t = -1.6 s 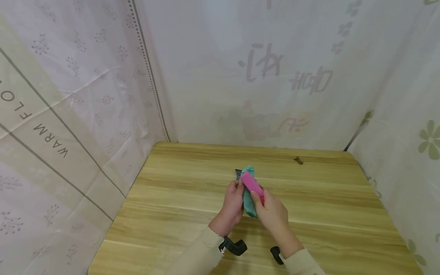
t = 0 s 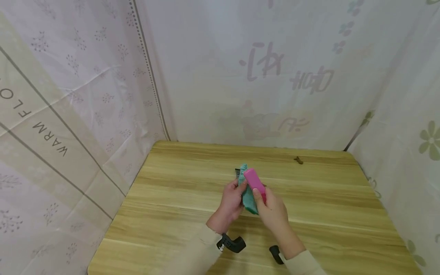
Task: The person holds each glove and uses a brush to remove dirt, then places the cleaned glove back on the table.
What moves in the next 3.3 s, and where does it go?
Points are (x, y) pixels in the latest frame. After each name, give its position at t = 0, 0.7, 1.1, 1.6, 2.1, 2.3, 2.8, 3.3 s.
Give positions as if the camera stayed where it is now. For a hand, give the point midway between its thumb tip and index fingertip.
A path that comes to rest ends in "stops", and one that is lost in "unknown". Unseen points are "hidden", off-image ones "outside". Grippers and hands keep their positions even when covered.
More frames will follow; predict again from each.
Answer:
left hand: (256, 179) (254, 182) (254, 182) (254, 184) stops
right hand: (264, 192) (267, 199) (267, 199) (267, 200) (267, 199) (267, 200) (271, 203) unknown

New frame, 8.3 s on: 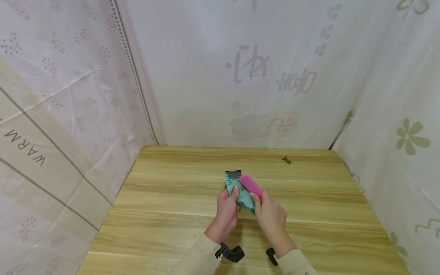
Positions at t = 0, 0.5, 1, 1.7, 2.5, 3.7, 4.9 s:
pink brush: (252, 186) (273, 187) (266, 182) (257, 182) (251, 183) (250, 189) (258, 186)
left hand: (247, 185) (240, 178) (243, 179) (245, 181) (245, 179) (246, 181) (243, 183)
right hand: (264, 198) (280, 197) (275, 192) (266, 192) (259, 192) (260, 200) (268, 198)

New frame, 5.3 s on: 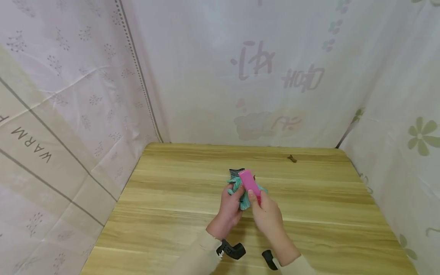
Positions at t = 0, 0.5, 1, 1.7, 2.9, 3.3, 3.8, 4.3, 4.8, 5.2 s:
pink brush: (250, 184) (253, 186) (257, 186) hidden (256, 188) (259, 189) (254, 180) (255, 188) (267, 180) (254, 180)
left hand: (252, 182) (250, 184) (251, 185) (245, 184) (248, 179) (247, 177) (252, 180) (245, 179) (244, 177) (251, 181)

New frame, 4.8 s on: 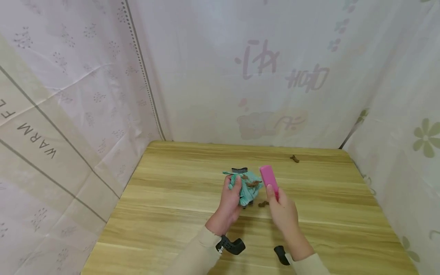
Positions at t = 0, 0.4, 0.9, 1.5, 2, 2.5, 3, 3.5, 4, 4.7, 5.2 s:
pink brush: (269, 180) (257, 179) (257, 189) (267, 183) (258, 186) (256, 184) (270, 183) (256, 182) (259, 187) (271, 189) (273, 186)
right hand: (275, 192) (267, 192) (269, 201) (273, 193) (269, 198) (269, 196) (277, 194) (269, 194) (273, 199) (283, 201) (283, 196)

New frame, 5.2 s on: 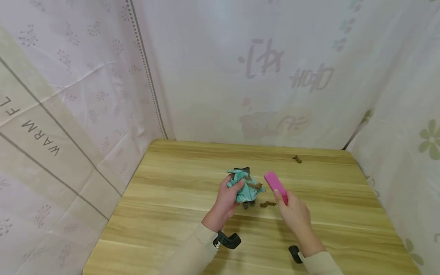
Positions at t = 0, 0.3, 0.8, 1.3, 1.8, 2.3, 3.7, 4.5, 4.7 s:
teal glove: (246, 187) (248, 189) (251, 194) (248, 190) (252, 193) (254, 196) (251, 197) stops
pink brush: (276, 186) (272, 185) (266, 186) (264, 189) (266, 191) (261, 194) stops
left hand: (251, 177) (253, 180) (258, 184) (251, 181) (253, 186) (262, 191) (258, 189) (256, 186) (255, 185)
right hand: (285, 196) (281, 195) (274, 194) (268, 197) (268, 200) (267, 205) (274, 210) (273, 203) (275, 204)

